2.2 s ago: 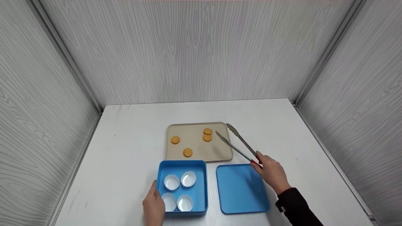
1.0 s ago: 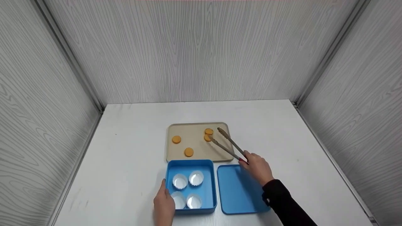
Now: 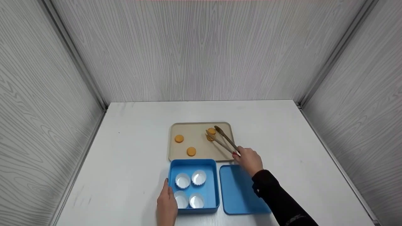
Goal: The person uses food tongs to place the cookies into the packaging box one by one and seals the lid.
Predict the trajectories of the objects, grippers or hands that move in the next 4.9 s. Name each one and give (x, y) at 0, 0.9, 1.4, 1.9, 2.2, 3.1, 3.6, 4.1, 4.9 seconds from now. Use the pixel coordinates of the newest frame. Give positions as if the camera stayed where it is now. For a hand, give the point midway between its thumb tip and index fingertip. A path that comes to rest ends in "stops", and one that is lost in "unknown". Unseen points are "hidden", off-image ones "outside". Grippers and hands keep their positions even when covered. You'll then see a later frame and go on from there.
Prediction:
metal food tongs: (224, 142) (223, 142) (226, 144) (227, 159) (225, 175) (220, 182) (221, 180) (228, 160) (227, 149)
round golden cookie: (211, 131) (210, 131) (210, 130) (205, 144) (200, 163) (199, 175) (199, 181) stops
right hand: (232, 152) (232, 153) (237, 155) (241, 170) (240, 183) (237, 190) (238, 186) (244, 171) (239, 161)

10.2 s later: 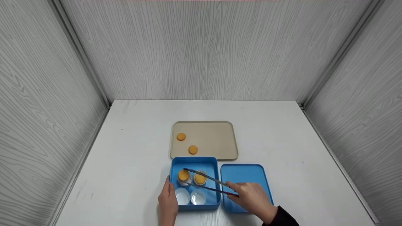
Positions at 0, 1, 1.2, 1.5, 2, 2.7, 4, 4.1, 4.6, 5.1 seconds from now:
metal food tongs: (207, 181) (211, 177) (215, 170) (215, 162) (216, 156) (214, 151) (213, 150) (212, 149) (216, 146) (216, 146)
right hand: (224, 187) (227, 183) (229, 179) (230, 172) (231, 163) (227, 158) (227, 156) stops

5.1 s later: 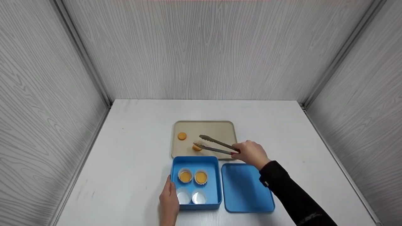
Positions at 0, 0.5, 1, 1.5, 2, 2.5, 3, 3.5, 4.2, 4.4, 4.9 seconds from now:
metal food tongs: (217, 146) (216, 148) (217, 148) (218, 148) (220, 147) (222, 145) (223, 151) (225, 167) (224, 190) (224, 195) (223, 198)
round golden cookie: (197, 147) (198, 146) (199, 145) (201, 143) (204, 141) (205, 138) (204, 143) (202, 159) (198, 188) (198, 193) (198, 198)
right hand: (229, 153) (229, 154) (229, 155) (230, 153) (233, 153) (236, 153) (240, 158) (244, 173) (244, 191) (244, 194) (243, 197)

